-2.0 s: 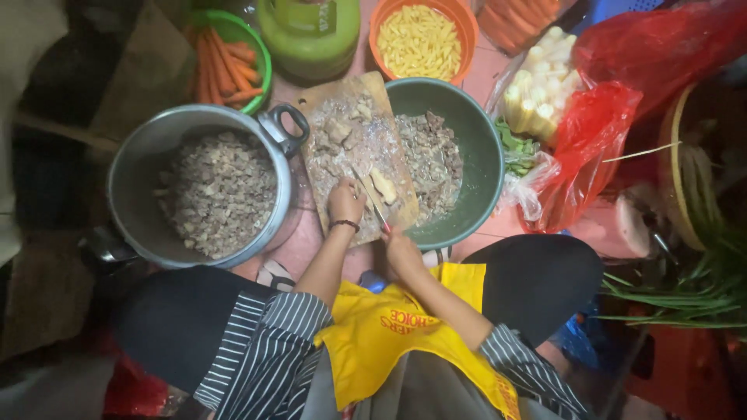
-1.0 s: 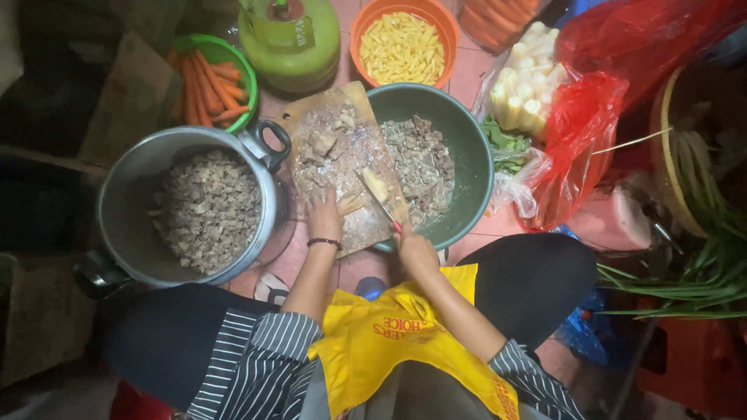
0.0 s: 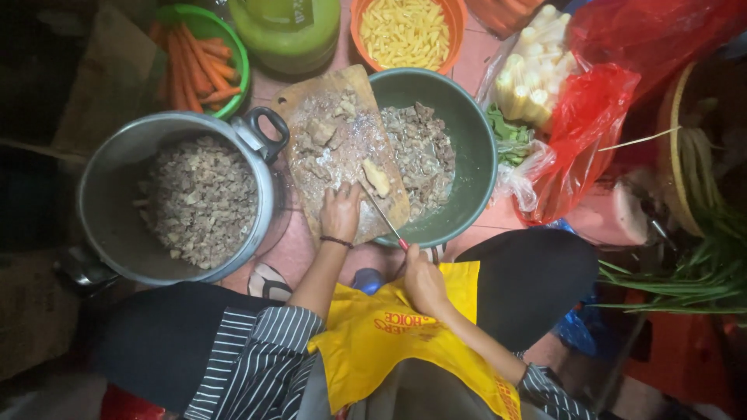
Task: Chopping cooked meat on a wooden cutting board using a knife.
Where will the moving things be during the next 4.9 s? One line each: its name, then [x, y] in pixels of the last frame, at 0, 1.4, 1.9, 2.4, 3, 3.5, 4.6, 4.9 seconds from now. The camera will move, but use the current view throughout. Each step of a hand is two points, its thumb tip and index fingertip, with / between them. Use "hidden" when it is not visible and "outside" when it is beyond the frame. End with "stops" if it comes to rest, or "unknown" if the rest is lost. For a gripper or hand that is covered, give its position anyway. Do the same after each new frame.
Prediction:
red-handled knife: [386, 220] [377, 212] [372, 209] [380, 212] [378, 217] [372, 219] [367, 199] [380, 221]
pale cooked meat chunk: [351, 194] [350, 189] [353, 193] [333, 189] [348, 187] [342, 179] stops
left hand: [357, 198]/[357, 186] [357, 200]/[352, 188] [358, 199]/[348, 181] [341, 202]/[329, 180] [347, 200]/[348, 187] [352, 195]/[346, 185] [356, 194]/[350, 181] [358, 198]/[351, 186]
right hand: [414, 262]/[415, 251] [397, 243]/[399, 238] [391, 240]/[393, 236] [400, 243]/[403, 241] [393, 251]/[401, 247] [392, 253]/[398, 246] [388, 228]/[389, 230] [399, 260]/[403, 250]

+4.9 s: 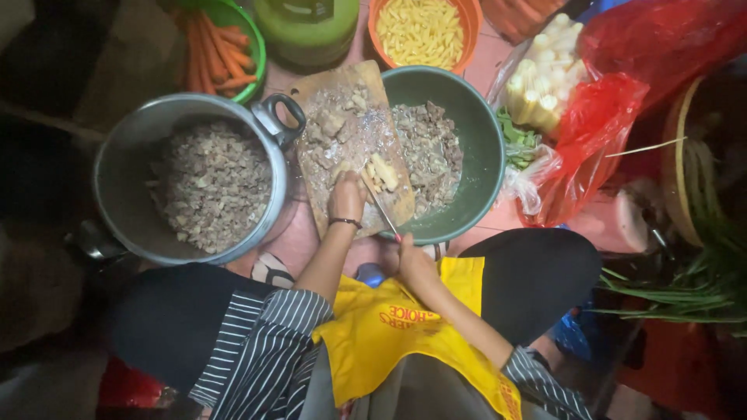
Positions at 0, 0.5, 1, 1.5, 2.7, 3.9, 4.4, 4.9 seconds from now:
red-handled knife: [384, 215] [392, 225] [393, 221] [369, 202] [384, 223] [384, 223] [381, 224] [369, 215]
pale cooked meat chunk: [349, 173] [356, 177] [356, 183] [351, 183] [351, 194] stops
left hand: [363, 191]/[356, 178] [356, 188]/[356, 180] [365, 202]/[359, 189] [361, 194]/[356, 191] [353, 196]/[350, 194] [347, 198]/[349, 187] stops
right hand: [401, 254]/[406, 245] [410, 268]/[420, 258] [411, 258]/[418, 255] [391, 234]/[391, 227] [400, 261]/[408, 252] [399, 253]/[408, 249] [397, 256]/[408, 252] [387, 243]/[391, 240]

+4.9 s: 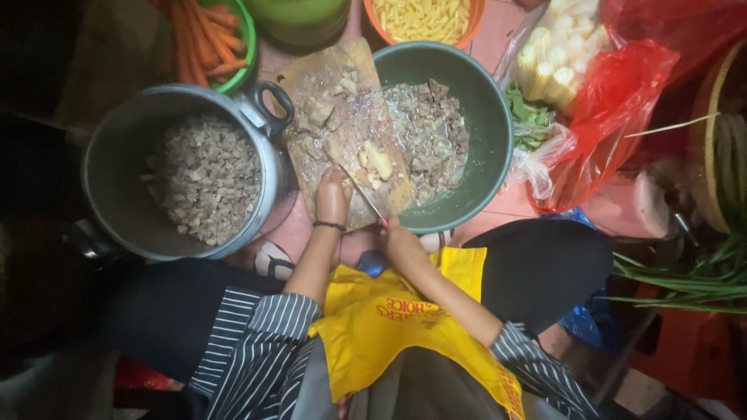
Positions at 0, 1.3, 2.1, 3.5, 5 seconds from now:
red-handled knife: [369, 203] [427, 183] [369, 222] [375, 202] [391, 195]
pale cooked meat chunk: [347, 181] [364, 155] hidden hidden hidden
small bunch of meat bits: hidden hidden hidden [333, 181] [243, 149]
left hand: [349, 186]/[343, 172] [362, 160]/[359, 147] [321, 160]/[321, 151] [339, 190]/[334, 174] [258, 154]/[243, 140]
right hand: [387, 232]/[392, 228] [439, 221]/[448, 219] [394, 247]/[402, 239] [394, 235]/[402, 232] [409, 223]/[419, 218]

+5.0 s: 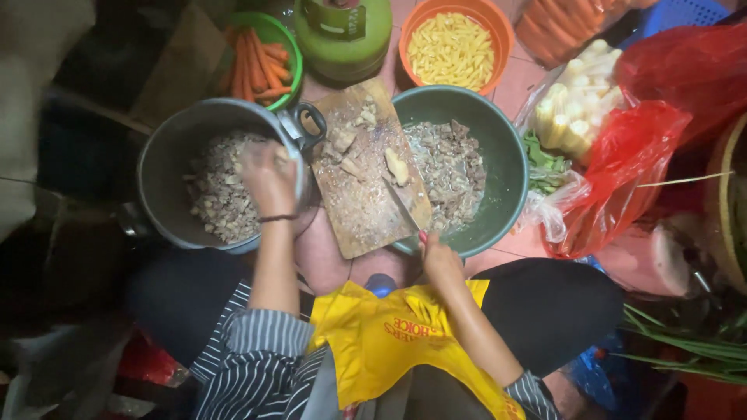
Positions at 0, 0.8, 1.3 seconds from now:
red-handled knife: [407, 215] [412, 222] [395, 231]
narrow strip of cooked meat: [353, 169] [353, 169] [372, 148]
left hand: [293, 162]/[281, 149] [353, 177]/[345, 168] [366, 162]/[368, 159]
right hand: [422, 243]/[432, 239] [424, 254]/[432, 254] [415, 261]/[424, 257]

